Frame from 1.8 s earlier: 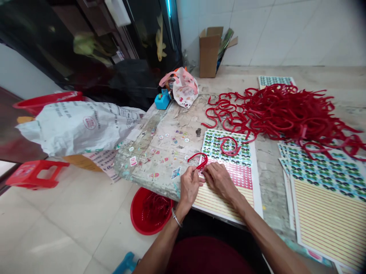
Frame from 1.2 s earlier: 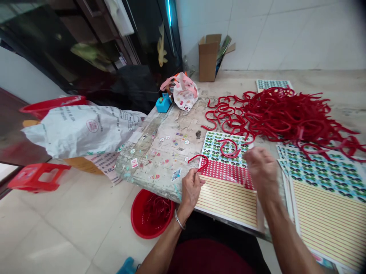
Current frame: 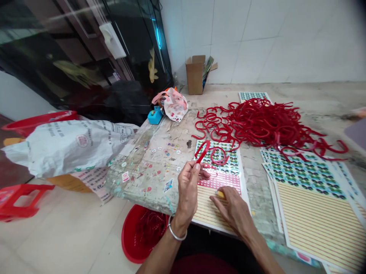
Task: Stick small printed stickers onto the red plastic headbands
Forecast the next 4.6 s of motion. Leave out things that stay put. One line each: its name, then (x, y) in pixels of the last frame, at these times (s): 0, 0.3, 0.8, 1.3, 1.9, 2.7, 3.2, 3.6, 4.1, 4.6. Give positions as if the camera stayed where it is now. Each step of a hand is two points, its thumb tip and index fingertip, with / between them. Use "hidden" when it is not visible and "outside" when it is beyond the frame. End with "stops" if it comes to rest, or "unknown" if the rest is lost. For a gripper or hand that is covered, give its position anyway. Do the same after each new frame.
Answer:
red plastic headband: (203, 151) (211, 156) (215, 166) (219, 178) (219, 181) (223, 185) (227, 187) stops
yellow-handled craft knife: (220, 195) (220, 192) (219, 186) stops
red polka-dot sticker strip: (219, 170) (216, 174) (238, 172) (230, 174) (233, 175) (237, 177) (241, 182) (240, 182) (244, 183) (243, 182)
left hand: (200, 166)/(203, 166) (207, 171)/(211, 172) (211, 179)/(215, 179) (219, 187)/(223, 188) (219, 187)/(223, 189) (224, 191)/(227, 193) (230, 195)/(233, 197) stops
right hand: (215, 199)/(218, 194) (222, 180)/(213, 175) (232, 175)/(230, 174) (225, 180)/(223, 180) (224, 179)/(223, 181) (226, 182)/(225, 181) (231, 188)/(229, 186) stops

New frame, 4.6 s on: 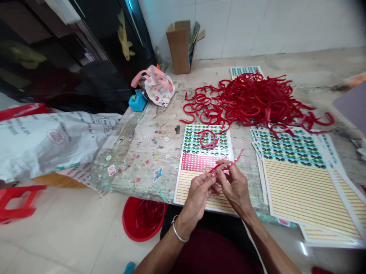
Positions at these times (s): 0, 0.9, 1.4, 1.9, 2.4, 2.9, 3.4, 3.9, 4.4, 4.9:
red plastic headband: (215, 169) (217, 168) (216, 168) (217, 164) (220, 171) (220, 169) (220, 173) (219, 172) (224, 180) (229, 178)
red polka-dot sticker strip: (230, 164) (241, 163) (238, 163) (240, 162) (234, 159) (224, 168) (234, 162) (232, 165) (229, 172) (232, 177)
left hand: (218, 177)/(221, 180) (216, 175)/(221, 183) (215, 176)/(221, 182) (222, 172)/(222, 174) (220, 177)/(222, 180) (219, 180)/(222, 182) (217, 183)/(220, 183) (223, 180)/(227, 189) (225, 192)/(233, 186) (225, 192)/(233, 194)
right hand: (219, 171)/(216, 169) (227, 168)/(223, 161) (227, 167)/(222, 161) (223, 169)/(217, 166) (225, 165)/(220, 162) (230, 170)/(223, 163) (225, 168)/(218, 163) (222, 177)/(217, 165) (220, 189)/(217, 166) (223, 186)/(221, 165)

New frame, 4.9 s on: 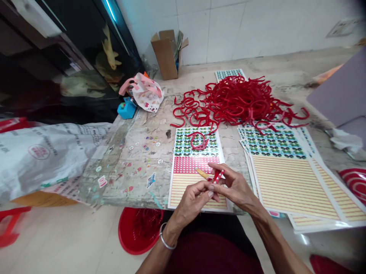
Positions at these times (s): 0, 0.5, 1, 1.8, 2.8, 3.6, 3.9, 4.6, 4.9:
red polka-dot sticker strip: (219, 176) (218, 177) (220, 180) (219, 180) (220, 184) (220, 181) (223, 180) (218, 181) (216, 178)
left hand: (213, 191)/(221, 192) (210, 190)/(220, 194) (212, 193)/(218, 205) (214, 194)/(220, 197) (219, 195)/(225, 195) (219, 194)/(224, 188) (222, 196)/(226, 187) (214, 196)/(220, 188) (214, 194)/(218, 184)
right hand: (211, 185)/(209, 165) (215, 185)/(213, 165) (214, 183)/(213, 174) (212, 188)/(212, 171) (228, 178)/(226, 179) (228, 179)/(235, 159) (216, 188)/(220, 172) (215, 183)/(216, 178) (225, 176)/(223, 173)

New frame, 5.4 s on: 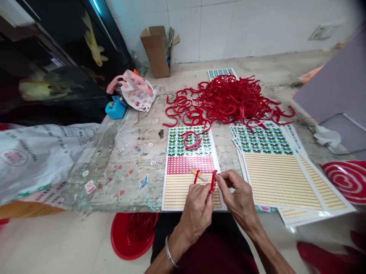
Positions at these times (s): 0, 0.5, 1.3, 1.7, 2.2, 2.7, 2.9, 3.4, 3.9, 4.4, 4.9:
red plastic headband: (213, 178) (214, 179) (213, 178) (212, 179) (212, 180) (206, 175) (170, 167) (150, 166) (155, 168) stops
red plastic headband: (192, 140) (192, 140) (192, 140) (192, 140) (192, 140) (192, 140) (192, 140) (205, 139) (203, 138) (201, 150) (201, 161)
red polka-dot sticker strip: (213, 180) (213, 180) (213, 181) (212, 180) (214, 180) (207, 177) (172, 165) (163, 166) (154, 168) stops
left hand: (211, 197)/(218, 187) (213, 193)/(216, 184) (212, 189)/(214, 192) (209, 187)/(211, 196) (203, 185)/(211, 195) (199, 185)/(205, 194) (171, 173)/(174, 171) (164, 163)/(168, 158) (191, 166)/(195, 167) (183, 167)/(191, 167) (187, 180)/(189, 183)
right hand: (219, 178)/(220, 183) (224, 180)/(223, 183) (220, 180)/(218, 181) (216, 183)/(216, 179) (208, 188)/(212, 171) (210, 167)/(202, 173) (196, 151)/(194, 146) (204, 138)/(204, 141) (212, 143)/(211, 141) (210, 155)/(208, 158) (211, 160)/(209, 164)

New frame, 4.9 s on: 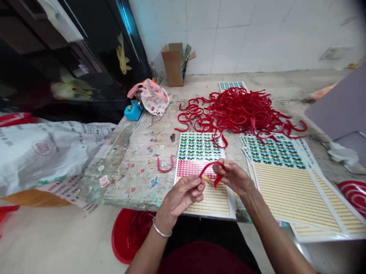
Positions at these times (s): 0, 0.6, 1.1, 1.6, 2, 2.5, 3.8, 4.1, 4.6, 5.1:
red plastic headband: (213, 164) (176, 162) (176, 159) (177, 159) (177, 159) (180, 159) (193, 147) (196, 155) (200, 167) (199, 168)
yellow-handled craft knife: (208, 180) (200, 178) (182, 175) (181, 173) (184, 173) hidden (202, 182) (202, 182) hidden hidden
red polka-dot sticker strip: hidden hidden hidden hidden hidden (246, 124) (202, 167) (204, 170) (209, 154) (206, 161)
left hand: (201, 180)/(203, 184) (175, 182)/(177, 181) (175, 175)/(177, 172) (176, 175)/(178, 173) (175, 175)/(178, 174) (179, 176)/(182, 177) (191, 163)/(194, 163) (193, 168)/(196, 170) (199, 180)/(202, 180) (198, 180)/(201, 179)
right hand: (224, 164)/(222, 168) (204, 180)/(205, 183) (186, 172)/(185, 174) (183, 172)/(184, 174) (182, 175)/(185, 175) (249, 129)/(248, 132) (207, 172)/(201, 173) (207, 171)/(209, 174) (202, 170)/(201, 171) (201, 171)/(200, 172)

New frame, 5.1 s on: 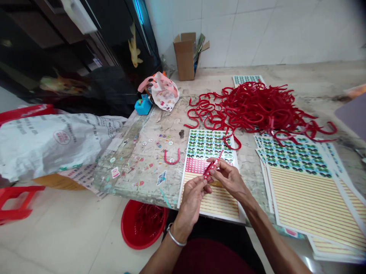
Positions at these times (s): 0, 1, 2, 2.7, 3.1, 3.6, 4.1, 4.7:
red plastic headband: (209, 167) (211, 167) (209, 166) (207, 170) (205, 172) (204, 173) (204, 176) (201, 183)
red polka-dot sticker strip: (217, 161) (217, 163) (232, 160) (218, 161) (216, 161) (211, 167) (209, 165) (204, 174)
left hand: (208, 180)/(212, 179) (207, 176)/(212, 182) (207, 176)/(212, 181) (206, 182)/(211, 188) (203, 187)/(209, 192) (208, 184)/(212, 185) (206, 188)/(208, 190) (201, 187)/(206, 193)
right hand: (212, 171)/(211, 173) (214, 170)/(213, 173) (213, 172)/(210, 168) (216, 165)/(214, 165) (213, 167)/(212, 168) (208, 176)/(205, 174) (207, 173)/(205, 170) (201, 181)/(201, 183)

